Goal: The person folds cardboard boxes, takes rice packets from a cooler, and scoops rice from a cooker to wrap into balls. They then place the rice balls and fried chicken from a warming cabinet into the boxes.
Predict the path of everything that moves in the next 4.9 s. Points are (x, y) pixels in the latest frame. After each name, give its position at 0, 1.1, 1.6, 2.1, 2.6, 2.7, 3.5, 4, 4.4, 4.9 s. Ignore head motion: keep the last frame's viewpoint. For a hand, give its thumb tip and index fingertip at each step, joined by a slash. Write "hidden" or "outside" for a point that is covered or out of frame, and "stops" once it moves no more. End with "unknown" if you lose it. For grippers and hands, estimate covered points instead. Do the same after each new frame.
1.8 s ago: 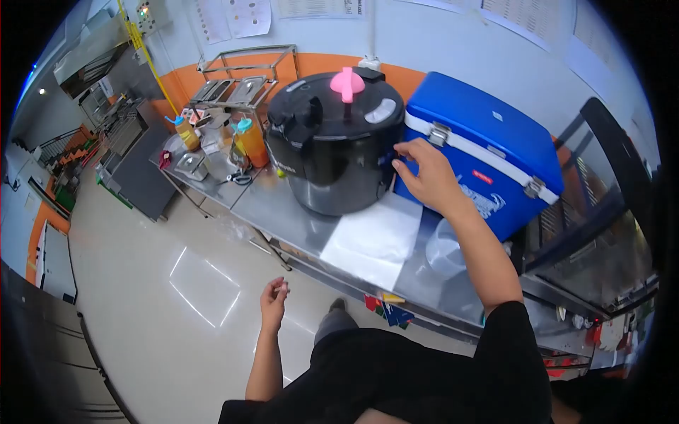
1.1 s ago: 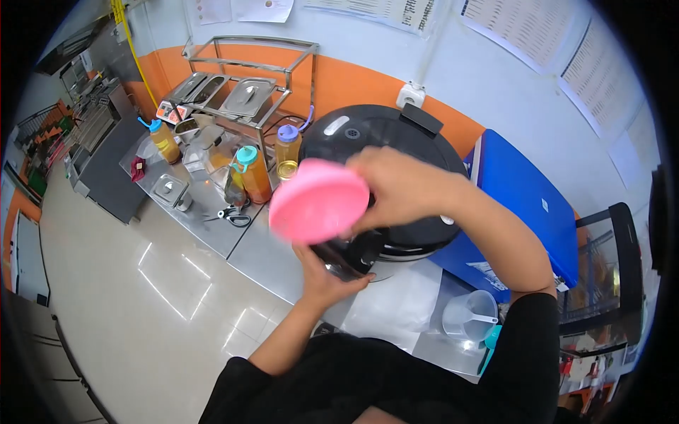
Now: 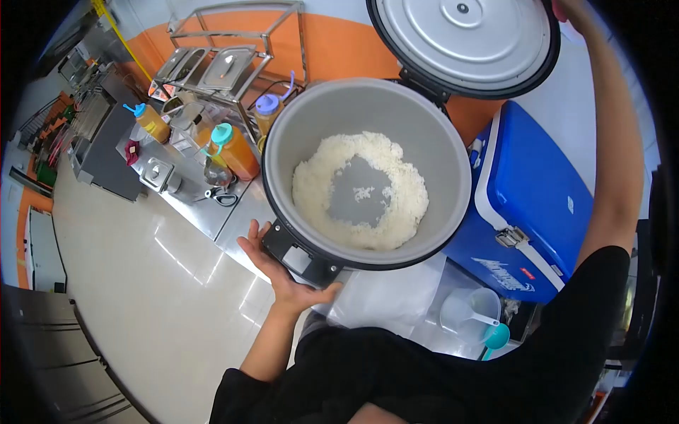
pink rice scoop: (558, 11) (325, 193) (359, 178) (367, 192) (366, 216) (362, 216) (358, 188) (369, 183) (362, 211) (354, 194)
black rice cooker lid: (464, 26) (439, 89) stops
left hand: (343, 284)/(237, 241) (337, 278)/(224, 254) (332, 259)/(223, 248) (329, 263)/(223, 250) (333, 268)/(223, 249) (332, 268)/(222, 248) (346, 288)/(236, 242) (342, 285)/(234, 248) (340, 281)/(230, 254) unknown

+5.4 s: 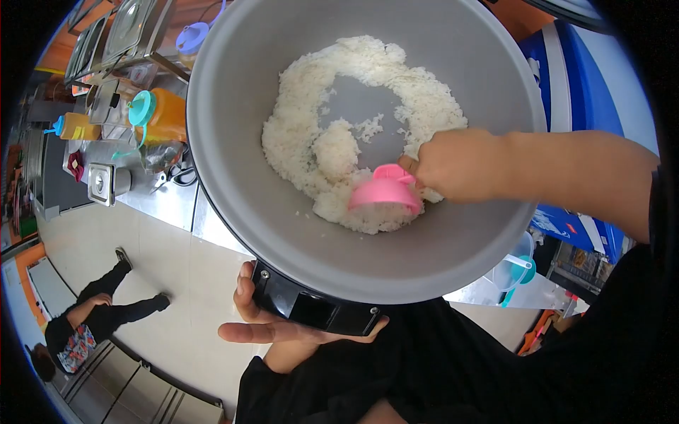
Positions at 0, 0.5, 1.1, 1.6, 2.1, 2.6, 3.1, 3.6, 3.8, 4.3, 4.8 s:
pink rice scoop: (387, 192) (376, 161) (365, 188) (364, 187) (414, 149) (373, 155) (380, 198) (378, 206) (364, 192) (550, 289) (512, 295)
right hand: (438, 186)/(418, 171) (425, 157)/(427, 153) (416, 186)/(411, 179) (403, 178)/(422, 180) (461, 139)/(453, 135) (417, 152)/(430, 159) (434, 203)/(416, 184) (427, 189)/(412, 181) (426, 184)/(415, 183) (541, 330)/(520, 324) (501, 309)/(487, 312)

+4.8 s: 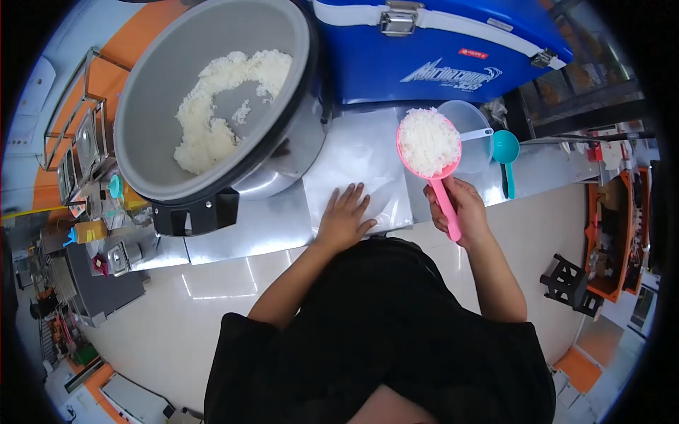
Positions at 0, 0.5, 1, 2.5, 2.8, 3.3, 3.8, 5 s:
pink rice scoop: (432, 151) (386, 166) (398, 161) (362, 183) (370, 167) (420, 126) stops
left hand: (373, 220)/(366, 196) (374, 224)/(378, 203) (387, 212)/(385, 191) (396, 235)/(404, 214) (396, 235)/(404, 218) (353, 246)/(353, 219) (344, 241)/(345, 221) (319, 199)/(312, 193)
right hand: (446, 178)/(432, 189) (408, 180)/(398, 168) (421, 180)/(407, 182) (381, 194)/(389, 187) (393, 186)/(401, 177) (417, 164)/(425, 138) (407, 211)/(408, 209) (406, 184)/(407, 187)

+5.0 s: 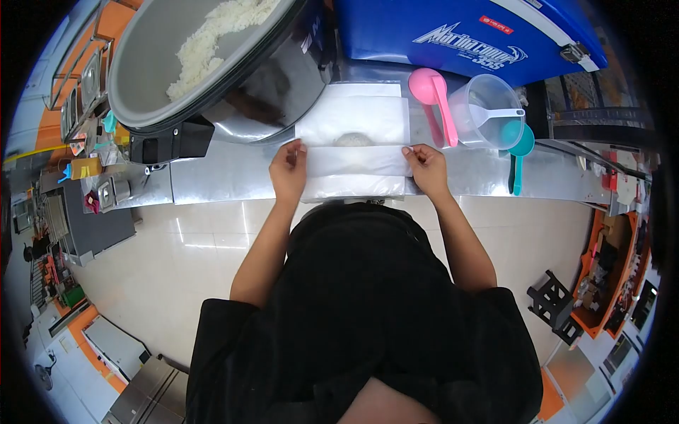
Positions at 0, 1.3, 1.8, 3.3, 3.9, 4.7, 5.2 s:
white paper wrapper for a rice ball: (353, 143) (357, 138) (357, 145) (351, 136) (350, 142) (374, 152) (366, 151)
left hand: (307, 149)/(301, 141) (326, 134)/(343, 121) (301, 142)/(306, 136) (302, 142)/(297, 135) (292, 156)/(296, 151) (364, 166)/(364, 137) (350, 154)/(363, 138)
right hand: (405, 151)/(405, 154) (385, 132)/(380, 124) (402, 130)/(404, 125) (392, 116)/(391, 104) (399, 119)/(391, 114) (407, 161)/(398, 143) (371, 180)/(361, 164)

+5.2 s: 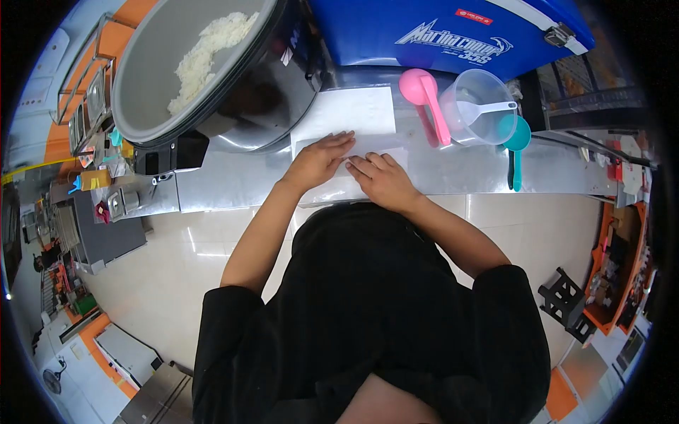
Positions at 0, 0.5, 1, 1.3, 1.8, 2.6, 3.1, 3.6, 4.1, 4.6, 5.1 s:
white paper wrapper for a rice ball: (356, 155) (359, 161) (363, 162) (364, 157) (363, 159) (353, 162) (354, 160) (356, 164) (356, 162) (357, 162) (360, 170)
left hand: (342, 158)/(354, 142) (345, 169)/(356, 152) (353, 176)/(359, 154) (354, 177)/(360, 154) (356, 178)/(360, 154) (329, 179)/(328, 167) (328, 160)/(328, 147) (315, 173)/(326, 166) (325, 175)/(328, 170) (328, 167)/(327, 155) (335, 178)/(337, 167)
right hand: (363, 182)/(353, 167) (374, 179)/(368, 160) (385, 168)/(377, 157) (381, 156)/(377, 137) (388, 158)/(383, 151) (398, 181)/(384, 155) (401, 176)/(387, 148) (403, 180)/(391, 153) (401, 175)/(387, 150) (392, 164)/(384, 158) (377, 169)/(368, 152)

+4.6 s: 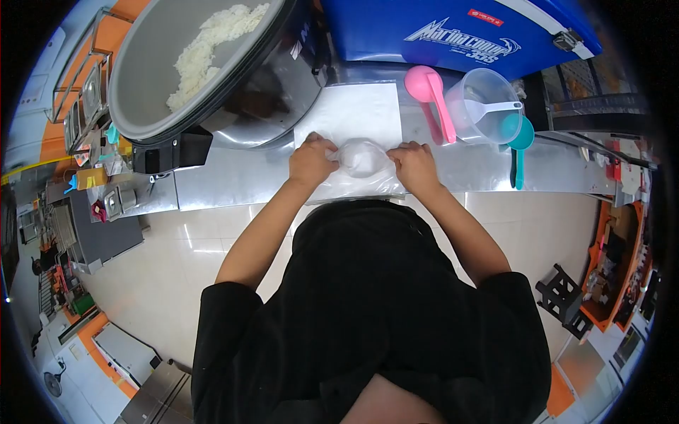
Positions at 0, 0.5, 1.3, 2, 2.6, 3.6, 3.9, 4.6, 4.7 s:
pink rice scoop: (426, 90) (426, 90) (426, 90) (426, 90) (426, 90) (426, 90) (414, 84) outside (237, 2)
white paper wrapper for a rice ball: (362, 159) (365, 167) (342, 162) (369, 146) (362, 160) (422, 156) stops
left hand: (333, 164)/(332, 152) (341, 176)/(343, 165) (334, 151)/(344, 144) (337, 142)/(346, 135) (356, 159)/(369, 157) (335, 159)/(332, 147) (315, 163)/(313, 151) (188, 184)/(165, 171) (196, 190)/(176, 177)
right hand: (398, 161)/(390, 156) (384, 167)/(374, 150) (367, 164)/(366, 154) (373, 145)/(368, 129) (361, 158)/(358, 143) (426, 144)/(443, 124) (425, 109)/(431, 87) outside outside

